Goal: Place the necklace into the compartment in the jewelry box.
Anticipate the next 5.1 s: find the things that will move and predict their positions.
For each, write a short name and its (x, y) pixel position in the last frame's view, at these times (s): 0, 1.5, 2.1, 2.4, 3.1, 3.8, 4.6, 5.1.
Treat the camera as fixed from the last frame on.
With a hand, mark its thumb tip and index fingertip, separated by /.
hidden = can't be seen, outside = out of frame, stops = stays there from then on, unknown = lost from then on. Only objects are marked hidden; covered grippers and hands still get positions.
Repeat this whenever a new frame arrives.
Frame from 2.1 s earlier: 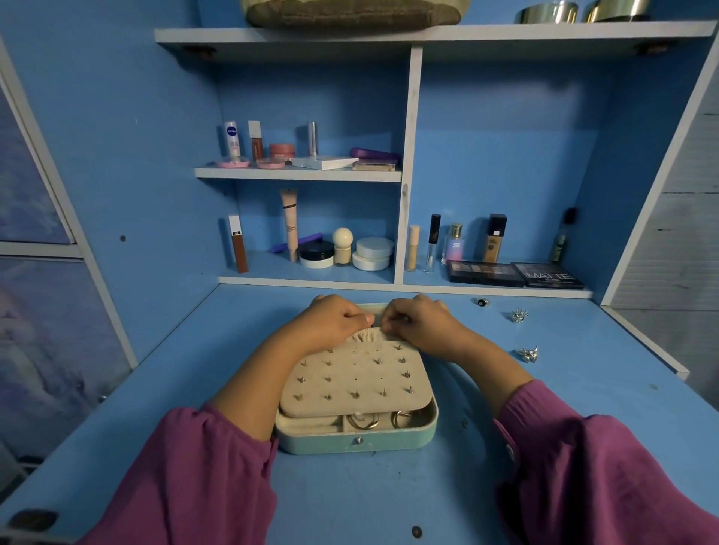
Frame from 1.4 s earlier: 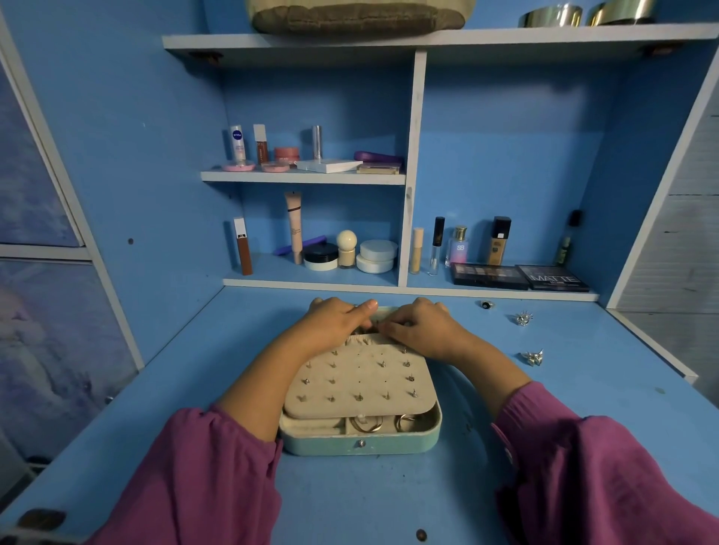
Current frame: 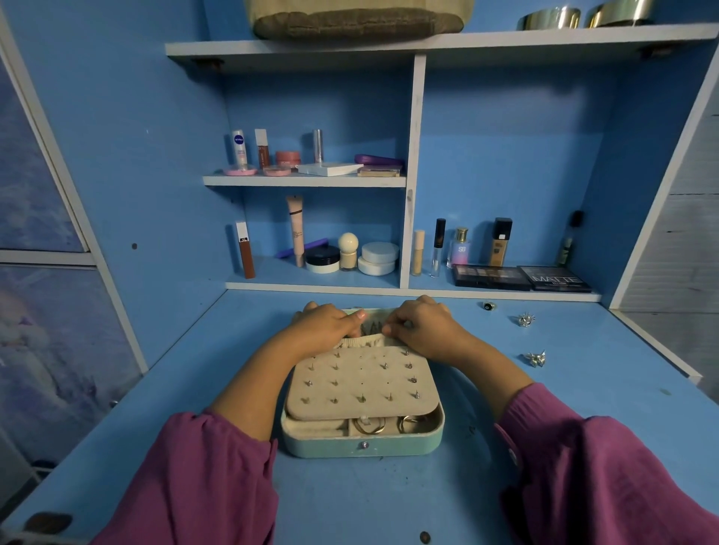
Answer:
mint green jewelry box: (363, 394) (363, 394) (363, 393) (364, 383) (365, 362) stops
left hand: (361, 307)/(358, 340) (334, 304)/(332, 334) (316, 335)/(316, 335) (315, 326)/(319, 330) (308, 314)/(312, 316) (301, 336)/(317, 327) (305, 334)/(316, 327) (308, 324)/(313, 324)
right hand: (383, 320)/(384, 326) (391, 326)/(393, 328) (409, 330)/(415, 330) (413, 325)/(415, 327) (422, 326)/(413, 325) (420, 333)/(407, 325) (423, 328)/(407, 323) (418, 308)/(412, 325)

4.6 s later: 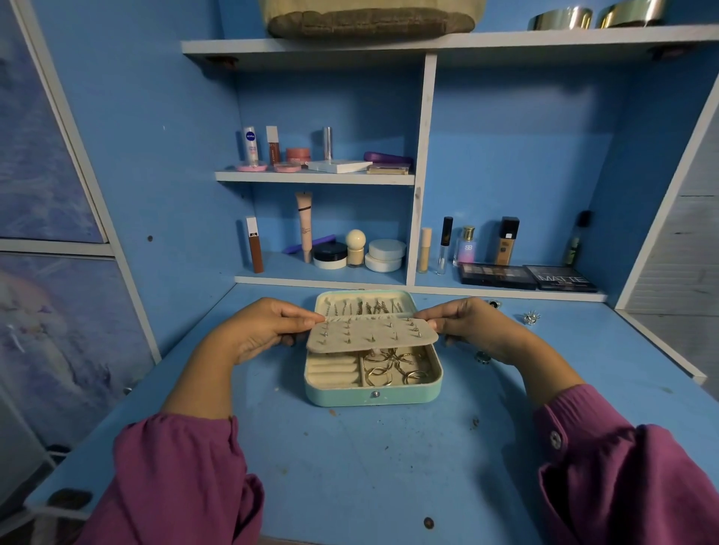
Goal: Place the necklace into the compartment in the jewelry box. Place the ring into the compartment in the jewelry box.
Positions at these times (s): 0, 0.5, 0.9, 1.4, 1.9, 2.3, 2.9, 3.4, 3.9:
left hand: (313, 327)/(324, 321) (316, 318)/(321, 318) (328, 309)/(330, 300) (329, 315)/(331, 305) (330, 310)/(337, 305) (323, 310)/(328, 314) (328, 317)/(318, 296) (328, 318)/(324, 303) (365, 294)/(368, 286)
right hand: (429, 324)/(413, 318) (424, 304)/(418, 321) (414, 305)/(410, 313) (401, 308)/(408, 314) (400, 308)/(407, 316) (410, 306)/(408, 302) (406, 309)/(409, 302) (410, 309)/(409, 304) (456, 297)/(452, 299)

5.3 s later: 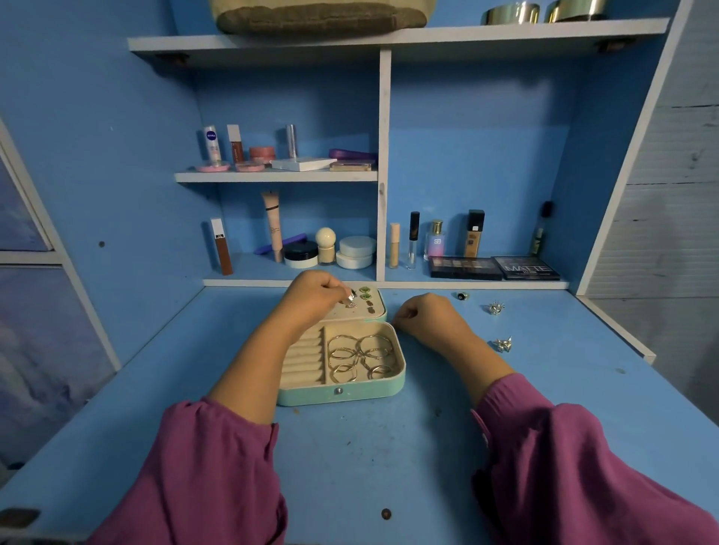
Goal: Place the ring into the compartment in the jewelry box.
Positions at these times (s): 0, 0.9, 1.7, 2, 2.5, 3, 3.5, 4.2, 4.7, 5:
silver ring with blue stone: (349, 299) (334, 307) (324, 299) (314, 308) (294, 331) (296, 334) (294, 337) hidden hidden hidden
small ornate silver ring: (448, 350) (448, 350) (453, 353) (423, 322) (356, 318) (347, 327) (336, 332) (309, 339) stops
left hand: (349, 288)/(353, 293) (326, 304)/(329, 306) (319, 297)/(327, 291) (308, 308)/(316, 300) (291, 331)/(299, 320) (295, 340)/(301, 328) (293, 342)/(300, 332) (300, 355)/(301, 350) stops
right hand: (397, 320)/(395, 323) (412, 324)/(410, 324) (450, 350)/(450, 348) (431, 314)/(426, 320) (354, 313)/(353, 313) (346, 319)/(345, 319) (334, 326)/(333, 325) (306, 337)/(307, 333) (305, 338)/(304, 334) (308, 339)/(298, 338)

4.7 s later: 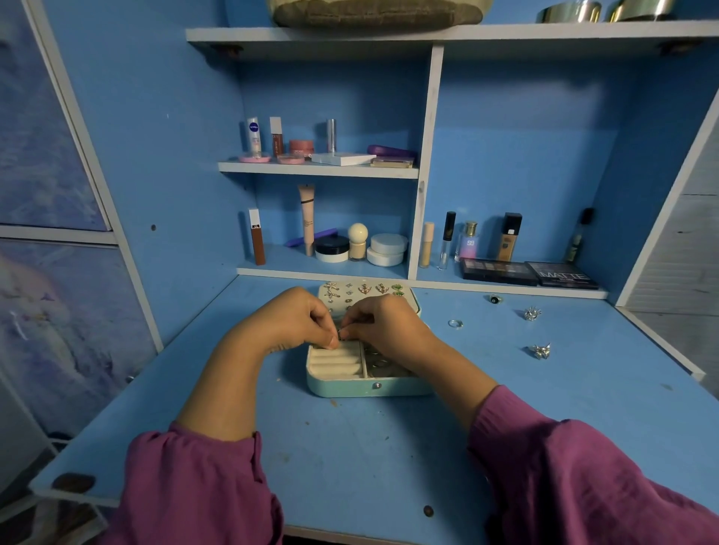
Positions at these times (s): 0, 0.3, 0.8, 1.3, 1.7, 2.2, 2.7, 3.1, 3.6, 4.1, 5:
small ornate silver ring: (342, 335) (342, 335) (343, 336) (356, 334) stops
ring with black stone: (494, 299) (494, 299) (494, 299) (494, 299) (494, 299) (494, 299) (474, 294) (456, 290) (361, 308) (330, 341) (325, 352)
silver flower ring: (530, 314) (530, 314) (530, 314) (530, 314) (528, 314) (526, 314) (525, 314) (497, 290) (404, 299) (358, 326) (353, 339)
left hand: (337, 346)/(336, 341) (335, 347)/(335, 343) (333, 346)/(330, 344) (345, 322)/(348, 322) (444, 296)/(446, 302) (484, 299)/(493, 285) (482, 314)/(478, 308) (452, 278)/(456, 286) (360, 301)/(368, 302) (331, 336)/(337, 331) (330, 355)/(336, 348)
right hand: (342, 331)/(340, 327) (344, 332)/(334, 331) (349, 328)/(341, 330) (373, 315)/(366, 317) (480, 288)/(475, 292) (526, 314)/(531, 307) (522, 318)/(523, 312) (492, 290)/(499, 289) (404, 301)/(410, 296) (355, 324)/(355, 315) (355, 340)/(353, 329)

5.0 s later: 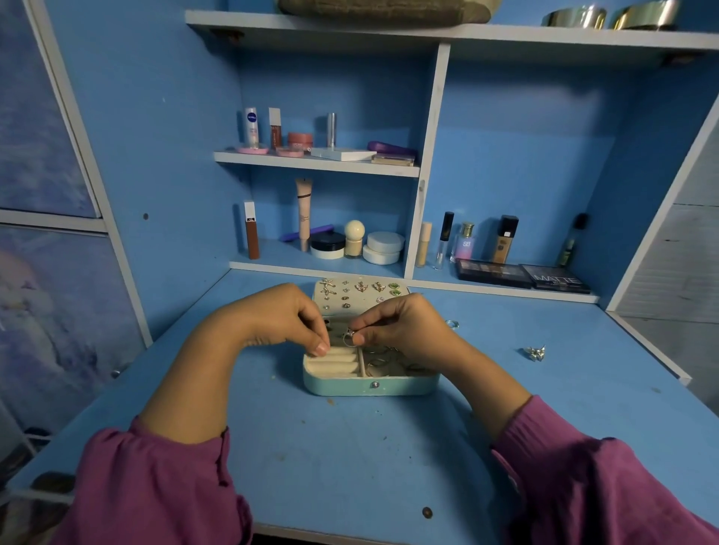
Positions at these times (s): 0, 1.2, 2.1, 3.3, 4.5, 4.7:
mint green jewelry box: (366, 351) (366, 351) (384, 341) (378, 341) stops
ring with black stone: (321, 349) (355, 337) stops
silver flower ring: (351, 337) (371, 347) stops
thin silver ring: (452, 325) hidden hidden hidden (339, 345) (335, 348)
large ornate silver ring: (535, 353) (535, 353) (535, 353) (515, 352) (361, 338) (358, 343)
left hand: (328, 353)/(334, 346) (329, 337)/(334, 335) (329, 307)/(335, 311) (450, 317)/(459, 311) (336, 346)/(348, 341) (334, 348)/(346, 342)
right hand: (353, 339)/(351, 327) (366, 320)/(356, 316) (436, 313)/(431, 323) (520, 366)/(511, 351) (374, 335)/(366, 327) (360, 346)/(354, 341)

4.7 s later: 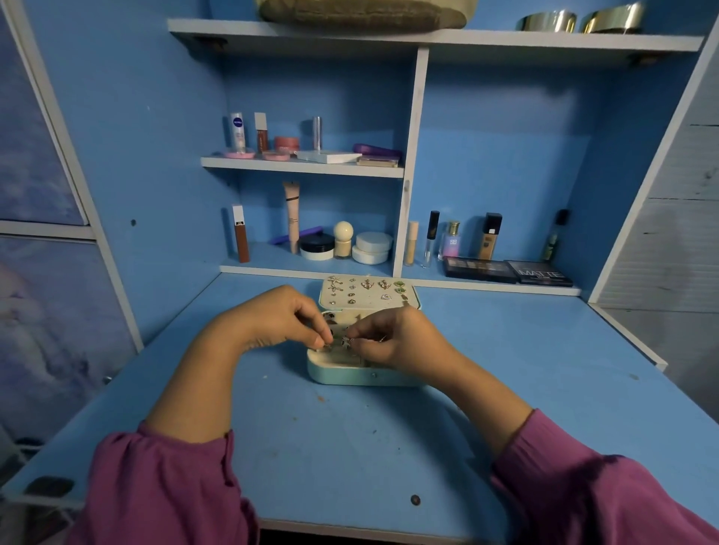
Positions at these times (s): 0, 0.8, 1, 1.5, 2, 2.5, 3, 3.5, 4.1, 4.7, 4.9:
mint green jewelry box: (364, 338) (364, 338) (364, 338) (364, 338) (372, 338) (401, 340) stops
thin silver ring: (325, 347) (321, 349) (320, 349) (349, 351) stops
large ornate silver ring: (347, 342) (341, 358) (341, 359) (371, 361) stops
left hand: (323, 347)/(334, 340) (322, 351)/(328, 343) (321, 351)/(327, 343) (325, 324)/(327, 321) (312, 294)/(325, 303) (332, 295)/(345, 307) (349, 279)/(349, 281) (350, 271)/(345, 256) (358, 268)/(354, 257) (330, 278)/(339, 288) (332, 284)/(341, 293)
right hand: (349, 344)/(343, 339) (345, 359)/(337, 353) (345, 358)/(335, 353) (363, 323)/(356, 315) (422, 298)/(418, 298) (449, 298)/(442, 300) (447, 299)/(440, 301) (442, 294)/(439, 294) (441, 290)/(438, 296) (450, 302)/(446, 303) (453, 310)/(449, 309)

